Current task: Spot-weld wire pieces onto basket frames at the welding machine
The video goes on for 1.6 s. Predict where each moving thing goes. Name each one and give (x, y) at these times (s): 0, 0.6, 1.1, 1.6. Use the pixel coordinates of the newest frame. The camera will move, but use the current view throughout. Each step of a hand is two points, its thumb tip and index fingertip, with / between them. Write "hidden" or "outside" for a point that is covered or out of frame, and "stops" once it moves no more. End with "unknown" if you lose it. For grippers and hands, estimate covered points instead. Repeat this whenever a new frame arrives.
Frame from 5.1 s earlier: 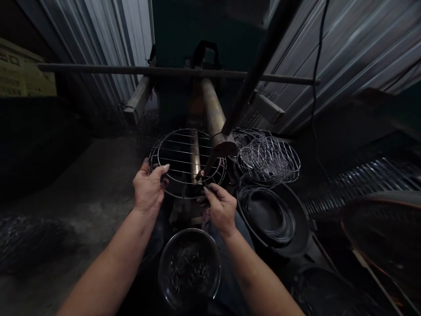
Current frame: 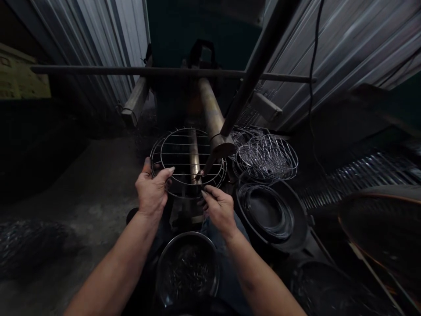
right hand: (202, 191)/(199, 188) (204, 186)/(202, 187) (204, 182)/(203, 182) (203, 188)/(202, 189)

